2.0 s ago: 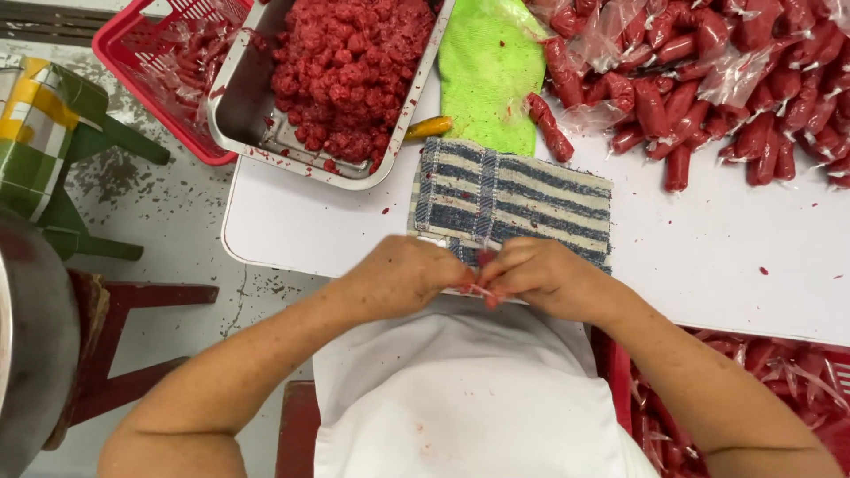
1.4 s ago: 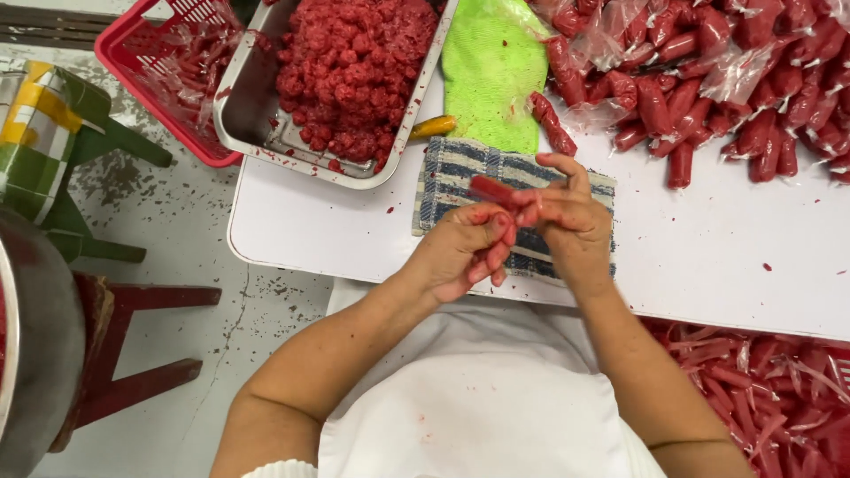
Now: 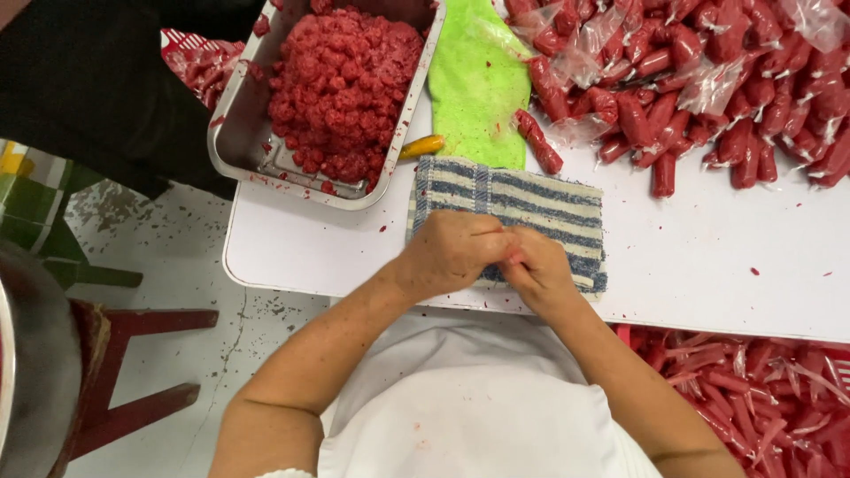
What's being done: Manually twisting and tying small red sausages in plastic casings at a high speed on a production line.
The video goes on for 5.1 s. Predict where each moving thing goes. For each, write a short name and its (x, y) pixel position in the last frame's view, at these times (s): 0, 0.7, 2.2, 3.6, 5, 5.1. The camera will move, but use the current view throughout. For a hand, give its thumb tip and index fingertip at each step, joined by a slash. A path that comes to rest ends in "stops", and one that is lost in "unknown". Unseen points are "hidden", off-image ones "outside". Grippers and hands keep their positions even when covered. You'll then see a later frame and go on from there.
red sausage in plastic casing: (538, 142) (552, 145) (514, 241) (386, 352) (497, 239) (508, 236)
left hand: (511, 236)/(514, 234) (540, 136)/(548, 125) (532, 248)/(534, 247) (413, 358)/(395, 358) (533, 184)/(530, 199) (532, 188)/(519, 202)
right hand: (503, 257)/(497, 252) (598, 233)/(621, 174) (547, 255)/(544, 209) outside/(681, 9) (517, 228)/(515, 243) (530, 232)/(525, 253)

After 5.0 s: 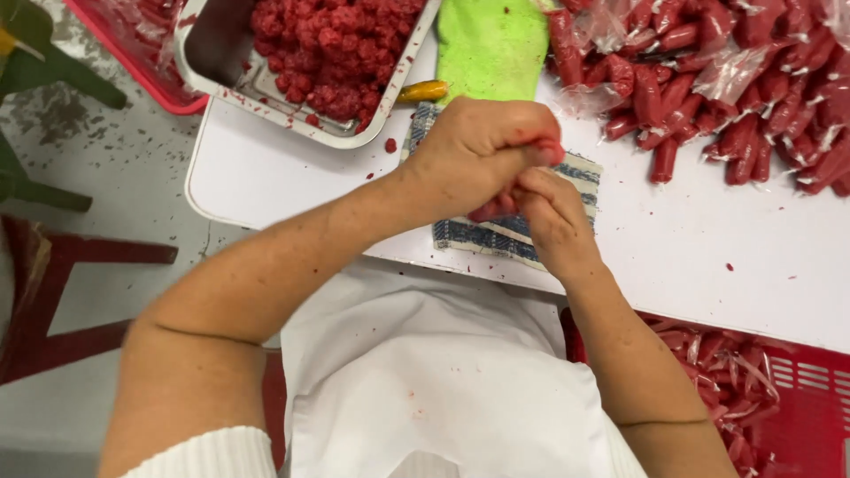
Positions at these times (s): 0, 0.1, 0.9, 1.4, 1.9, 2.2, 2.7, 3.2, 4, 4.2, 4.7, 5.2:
red sausage in plastic casing: (497, 204) (509, 202) (542, 189) (536, 189) (524, 192) (463, 244) (476, 307) (504, 156) (507, 210) (515, 192) (536, 242) hidden
left hand: (546, 148)/(542, 164) (545, 152)/(529, 165) (394, 156)/(400, 161) (531, 174)/(529, 136) (541, 192)/(545, 191) (456, 225)/(475, 263) (487, 267)/(490, 264) (510, 195)/(516, 212) (520, 221)/(499, 207) (516, 233)/(505, 193) (547, 233)/(547, 243) (565, 267)/(595, 252)
right hand: (517, 196)/(512, 212) (530, 203)/(521, 225) (551, 189)/(534, 191) (546, 198)/(523, 193) (541, 190)/(523, 197) (471, 232)/(474, 232) (523, 292)/(524, 296) (524, 180)/(517, 185) (508, 216)/(503, 202) (513, 194)/(524, 182) (530, 250)/(520, 236) (684, 191)/(666, 157)

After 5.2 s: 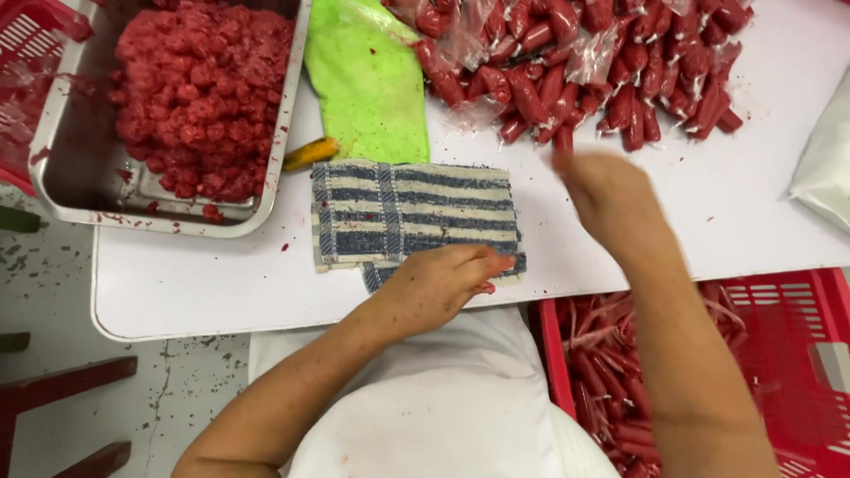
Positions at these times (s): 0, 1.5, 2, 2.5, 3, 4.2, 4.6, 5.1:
red sausage in plastic casing: (494, 82) (412, 261) (365, 292) (224, 398) (342, 264) (421, 315) (381, 208) (407, 249)
left hand: (486, 283)/(508, 260) (416, 272)/(395, 285) (368, 328)/(352, 309) (220, 403)/(249, 397) (323, 285)/(319, 224) (381, 298)/(383, 305) (415, 227)/(427, 239) (403, 252)/(403, 261)
right hand: (571, 179)/(546, 152) (413, 276)/(395, 219) (385, 255)/(406, 262) (382, 61)/(438, 22) (342, 225)/(349, 250) (428, 321)/(425, 323) (411, 212)/(410, 211) (417, 243)/(410, 260)

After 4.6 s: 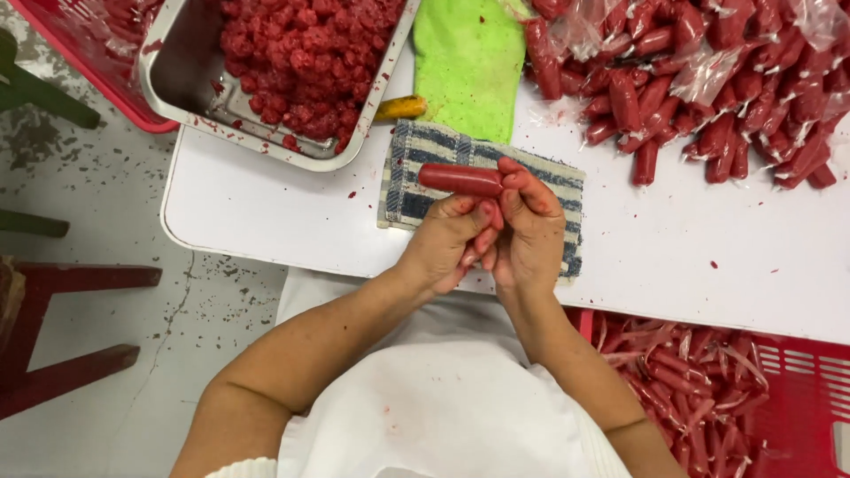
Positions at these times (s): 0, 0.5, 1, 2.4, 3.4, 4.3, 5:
red sausage in plastic casing: (461, 179) (478, 225) (481, 219) hidden hidden hidden hidden
red sausage in plastic casing: hidden hidden hidden (550, 177) (462, 262) (312, 299) (463, 198)
left hand: (493, 206)/(501, 220) (480, 226)/(476, 235) (491, 246)/(477, 219) (543, 181)/(526, 151) (470, 271)/(441, 274) (307, 302)/(331, 301) (476, 153)/(499, 157)
right hand: (505, 188)/(503, 187) (497, 221)/(485, 236) (483, 228)/(476, 216) (650, 179)/(618, 132) (503, 228)/(509, 255) unknown

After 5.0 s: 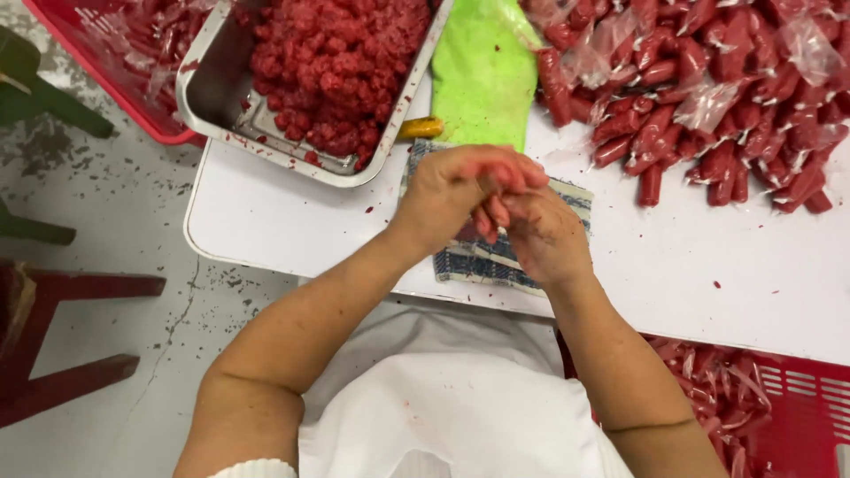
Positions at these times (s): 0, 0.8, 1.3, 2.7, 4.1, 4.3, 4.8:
red sausage in plastic casing: (486, 212) (515, 220) (441, 265) (503, 236) hidden hidden hidden
red sausage in plastic casing: hidden hidden hidden hidden (597, 99) (656, 108) (543, 211)
left hand: (502, 170)/(526, 175) (549, 213)/(546, 218) (439, 248)/(456, 275) (510, 261)/(497, 235) (584, 144)/(592, 140) (640, 158)/(640, 156) (532, 157)/(536, 139)
right hand: (498, 212)/(493, 216) (517, 217)/(495, 232) (455, 252)/(455, 247) (505, 244)/(497, 241) (637, 387)/(637, 352) (650, 243)/(689, 197) (633, 146)/(597, 170)

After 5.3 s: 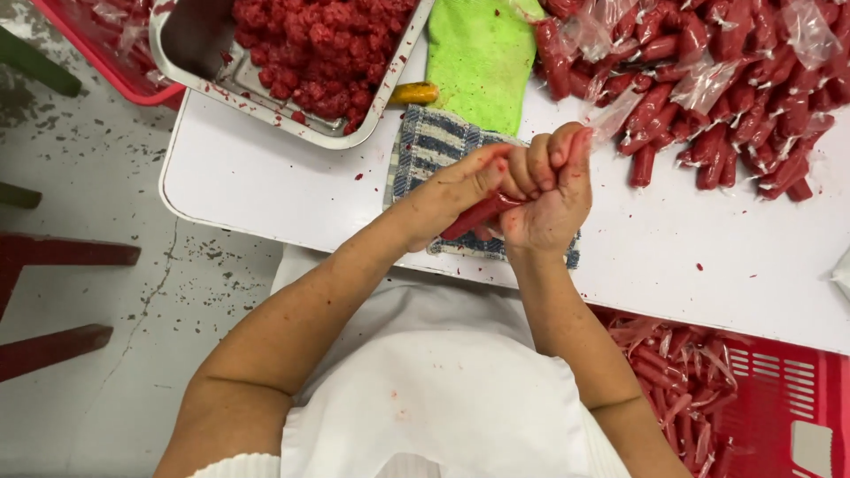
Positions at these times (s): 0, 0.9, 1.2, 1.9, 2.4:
red sausage in plastic casing: (478, 215) (473, 201) (445, 212) (338, 253) (363, 256)
left hand: (508, 165)/(523, 154) (465, 203)/(456, 200) (445, 219)/(428, 223) (347, 260)/(336, 272) (402, 198)/(401, 206)
right hand: (591, 130)/(561, 160) (479, 210)/(489, 189) (475, 181)/(481, 210) (492, 148)/(498, 132) (403, 164)/(380, 171)

